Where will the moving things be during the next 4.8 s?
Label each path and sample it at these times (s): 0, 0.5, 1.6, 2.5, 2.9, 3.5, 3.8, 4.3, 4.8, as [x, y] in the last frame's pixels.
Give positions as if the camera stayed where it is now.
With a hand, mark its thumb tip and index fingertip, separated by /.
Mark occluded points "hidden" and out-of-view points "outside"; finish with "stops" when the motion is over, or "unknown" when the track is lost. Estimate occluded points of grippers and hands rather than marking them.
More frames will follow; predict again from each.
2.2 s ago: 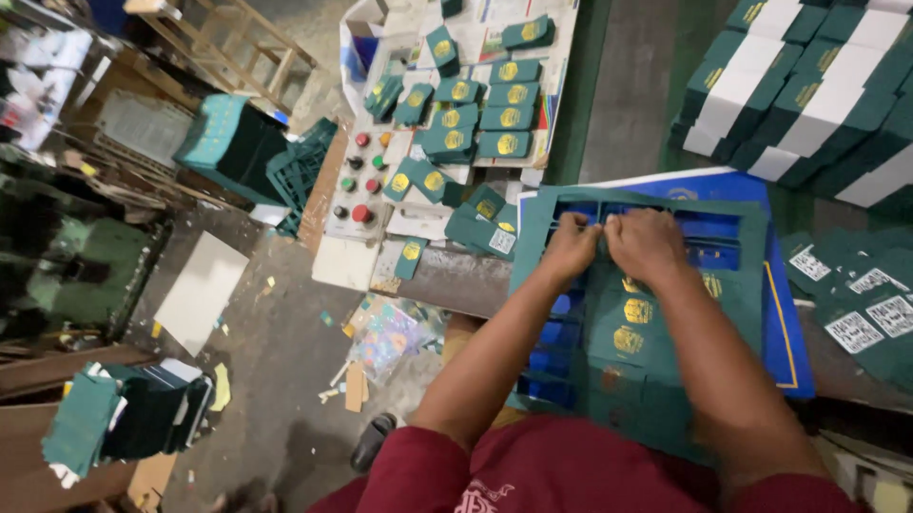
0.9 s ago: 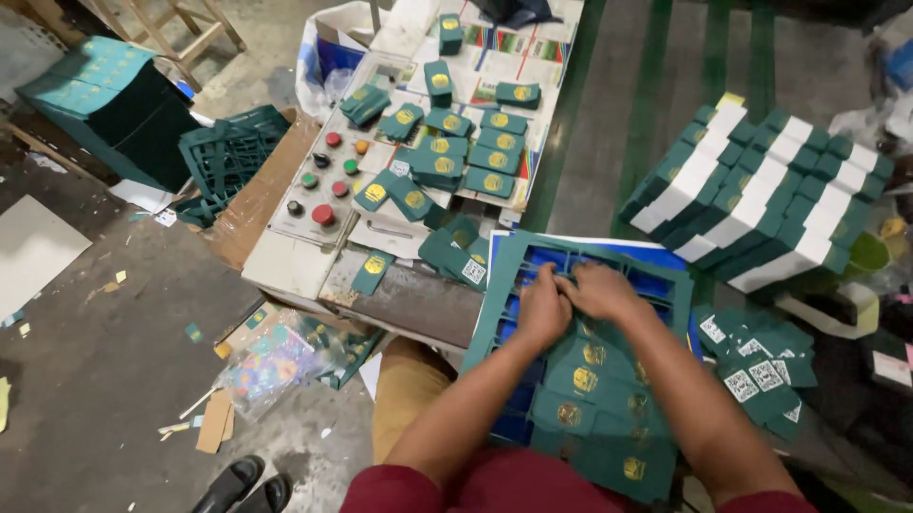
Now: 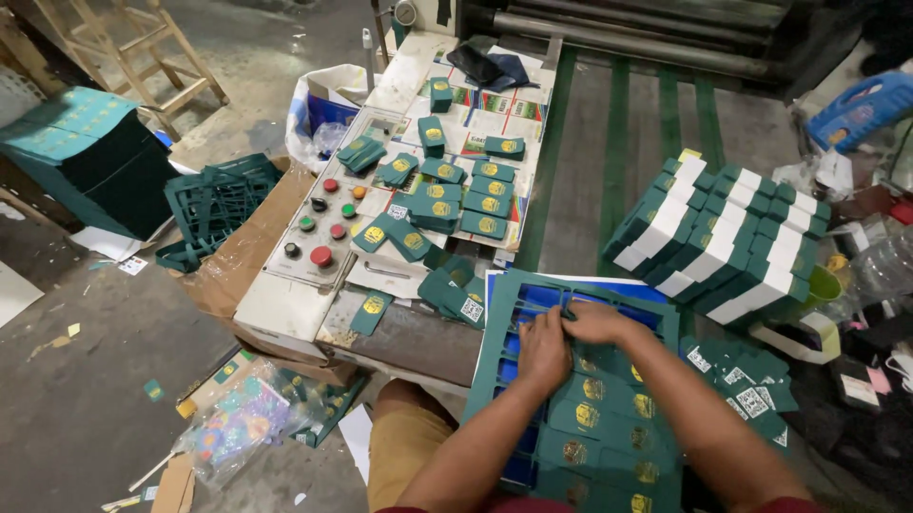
left hand: [562, 337]/[558, 307] [562, 336]/[559, 307] [562, 335]/[552, 295] [562, 334]/[549, 296] [563, 333]/[553, 301] [562, 328]/[550, 305] [561, 326]/[544, 306] [587, 332]/[572, 330] [586, 338]/[561, 348]
right hand: [560, 319]/[569, 312] [560, 321]/[570, 314] [558, 312]/[562, 313] [562, 301]/[572, 315] [572, 294]/[568, 317] [563, 299]/[554, 314] [562, 299]/[554, 312] [570, 292]/[548, 317] [571, 292]/[552, 315]

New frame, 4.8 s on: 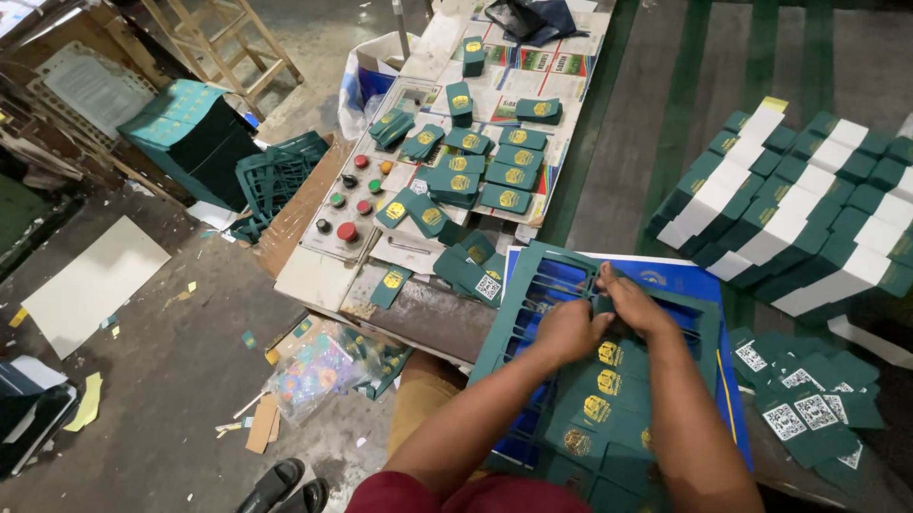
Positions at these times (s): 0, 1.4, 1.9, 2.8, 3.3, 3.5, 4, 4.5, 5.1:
bunch of green cards with gold logo: [608, 308] [593, 327] [468, 280] [462, 151] [460, 162] [460, 163] [473, 160] stops
left hand: [614, 318]/[590, 326] [615, 361]/[592, 346] [473, 288]/[448, 285] [461, 145]/[447, 161] [463, 161]/[439, 168] [463, 164]/[437, 162] [541, 249]/[532, 247] [596, 357]/[595, 326] [597, 359]/[592, 329]
right hand: [609, 263]/[594, 285] [587, 286]/[586, 304] [586, 289]/[581, 297] [585, 295]/[583, 301] [589, 294]/[588, 304] [592, 293]/[591, 303] [594, 287]/[602, 304] [601, 294]/[610, 290] [608, 339]/[610, 325]

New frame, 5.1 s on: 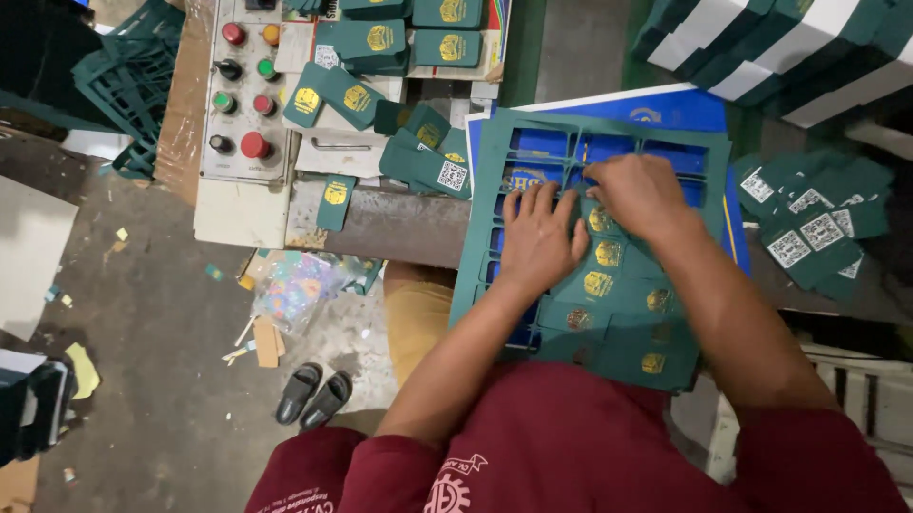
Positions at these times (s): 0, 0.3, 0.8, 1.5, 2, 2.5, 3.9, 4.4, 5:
stack of green die-cut sheets: [588, 245] [586, 250] [589, 252] [584, 254] [587, 252] [581, 250] [600, 244] [605, 239] [597, 236]
single green card with gold logo: hidden hidden hidden hidden [585, 188] [619, 166] outside hidden hidden
left hand: [582, 225]/[571, 192] [583, 228]/[571, 195] [580, 230]/[565, 202] [578, 230]/[563, 202] [579, 231]/[561, 194] [574, 223]/[554, 186] outside [569, 236]/[559, 218] [578, 264]/[558, 230]
right hand: [589, 196]/[589, 178] [596, 182]/[590, 170] [594, 182]/[589, 170] [592, 186]/[589, 175] [604, 178]/[603, 173] [650, 145]/[654, 134] [615, 191]/[622, 173] [624, 194]/[627, 173] [574, 199]/[590, 191]

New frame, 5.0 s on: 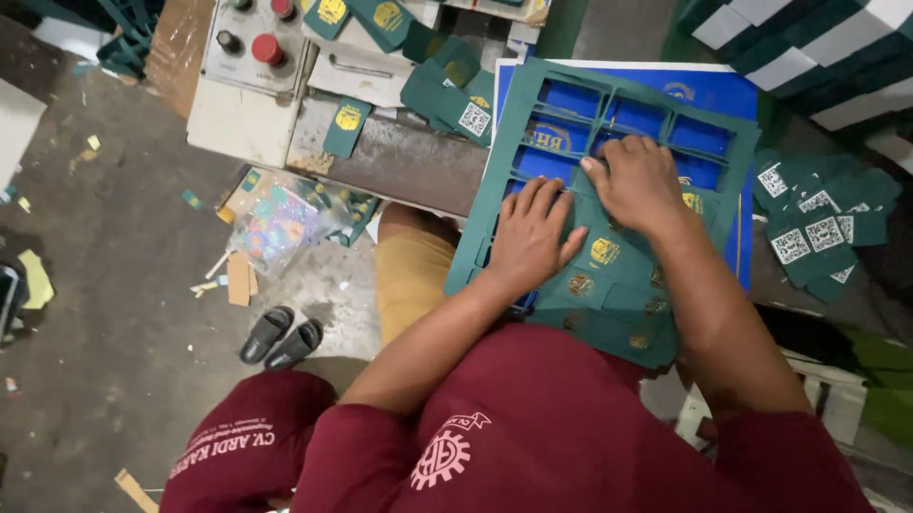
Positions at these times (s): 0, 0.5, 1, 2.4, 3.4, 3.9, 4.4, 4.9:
stack of green die-cut sheets: [602, 207] [596, 201] [596, 195] [593, 201] [588, 222] stops
left hand: [582, 231]/[568, 193] [581, 231]/[564, 193] [578, 231]/[563, 192] [569, 204]/[573, 181] [576, 210]/[575, 199] [576, 202]/[577, 192] [578, 199]/[578, 188] [597, 205]/[585, 188]
right hand: [587, 164]/[604, 158] [584, 159]/[606, 155] [584, 146]/[601, 160] [583, 133]/[588, 152] [575, 135]/[572, 163] [580, 132]/[565, 162] stops

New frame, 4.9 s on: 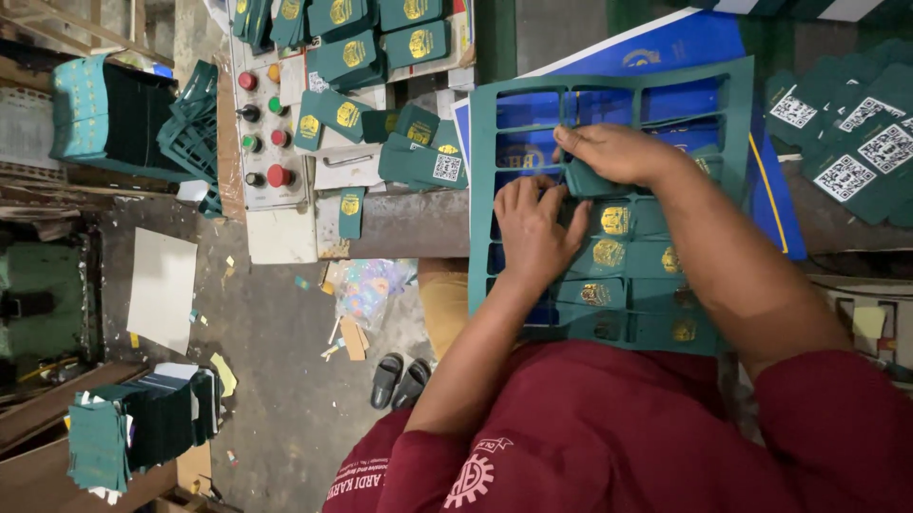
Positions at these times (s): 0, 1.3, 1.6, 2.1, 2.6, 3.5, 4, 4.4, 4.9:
stack of green die-cut sheets: [606, 214] [603, 208] [604, 211] [604, 208] [600, 205] [605, 203] [612, 196] [607, 180] [611, 177]
bunch of green cards with gold logo: [596, 178] [590, 175] [593, 177] [592, 178] [592, 168] [396, 82] outside outside hidden
left hand: [586, 206]/[568, 193] [569, 204]/[558, 189] [582, 205]/[565, 185] [586, 173]/[569, 188] [605, 173]/[571, 165] [382, 102]/[360, 92] outside outside unknown
right hand: [558, 133]/[559, 160] [556, 132]/[560, 149] [554, 138]/[560, 146] [552, 140]/[563, 150] [572, 105]/[565, 142] [573, 100]/[570, 135] [575, 131]/[576, 148] [566, 138]/[573, 151] [569, 125]/[580, 145]

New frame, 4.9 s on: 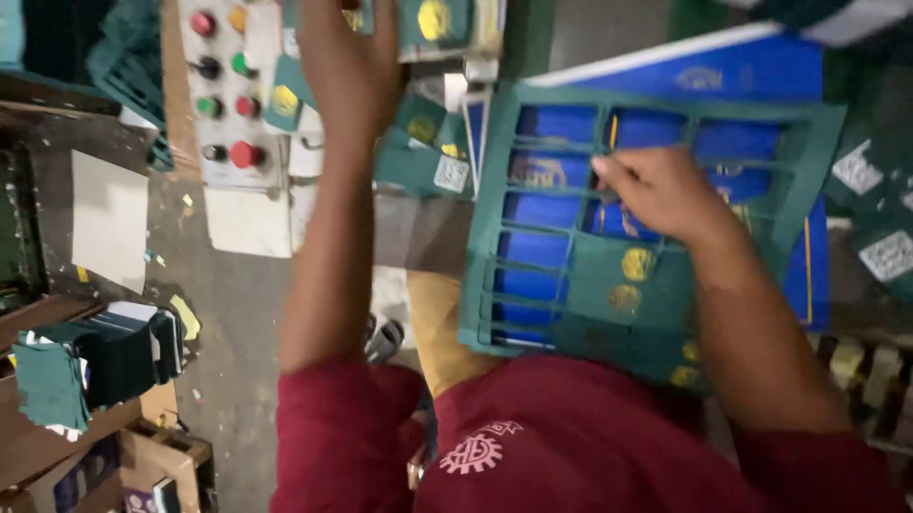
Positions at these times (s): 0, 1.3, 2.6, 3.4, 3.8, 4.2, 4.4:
stack of green die-cut sheets: [635, 235] [613, 277] [595, 260] [597, 263] [601, 262] [610, 264] [606, 275]
bunch of green cards with gold logo: [619, 261] [627, 294] [640, 256] [654, 243] [630, 256] [617, 257] [609, 262]
right hand: [600, 172]/[605, 190] [591, 279]/[593, 258] [573, 243]/[605, 245] [611, 202]/[609, 225] [614, 206]/[610, 236] [591, 228]/[600, 233] [589, 240]/[592, 233]

